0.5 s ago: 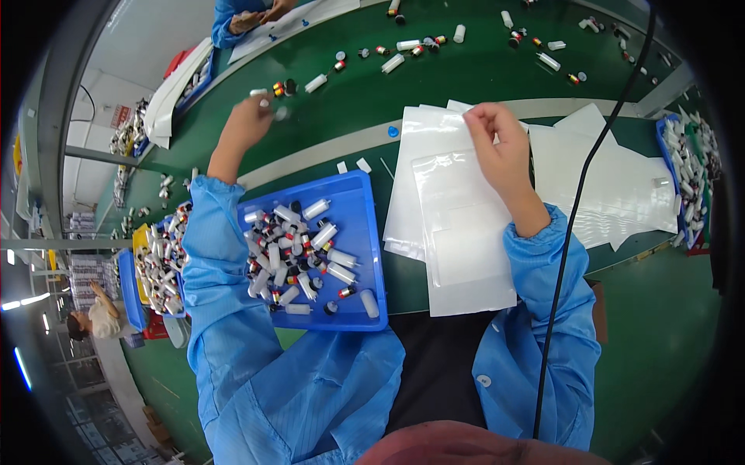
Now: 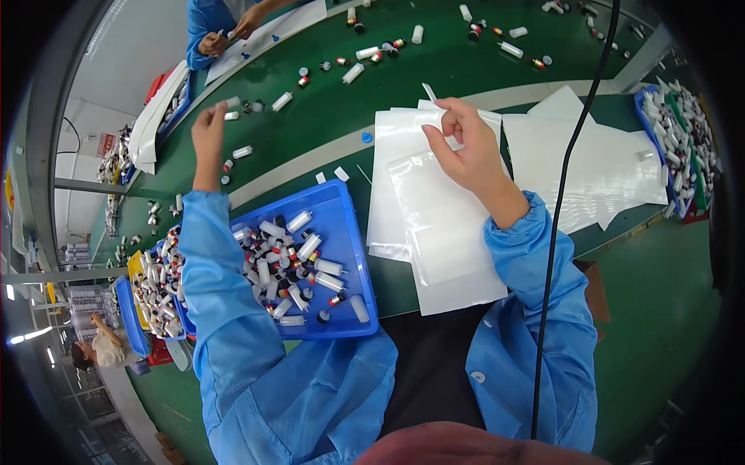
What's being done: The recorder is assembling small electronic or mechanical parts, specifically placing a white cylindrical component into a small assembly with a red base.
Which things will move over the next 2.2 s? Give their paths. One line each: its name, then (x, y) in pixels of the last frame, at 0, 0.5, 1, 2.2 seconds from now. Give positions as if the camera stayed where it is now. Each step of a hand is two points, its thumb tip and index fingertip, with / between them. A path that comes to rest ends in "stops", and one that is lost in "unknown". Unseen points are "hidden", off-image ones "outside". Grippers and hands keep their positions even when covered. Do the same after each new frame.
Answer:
white cylindrical bottle with thin stem: (229, 103) (372, 113) (368, 108) (388, 129)
small black assembly with red base: hidden (405, 132) (414, 121) (420, 119)
small white label strip: (428, 92) (413, 104) (430, 95) (419, 124)
black and gray round cap: hidden (430, 153) (440, 139) (433, 147)
left hand: (223, 107)/(223, 114) (351, 90)/(388, 102) (404, 120)/(408, 100) (418, 129)/(422, 107)
right hand: (427, 131)/(437, 105) (403, 155)/(420, 114) (422, 137)/(437, 105) (429, 124)/(429, 120)

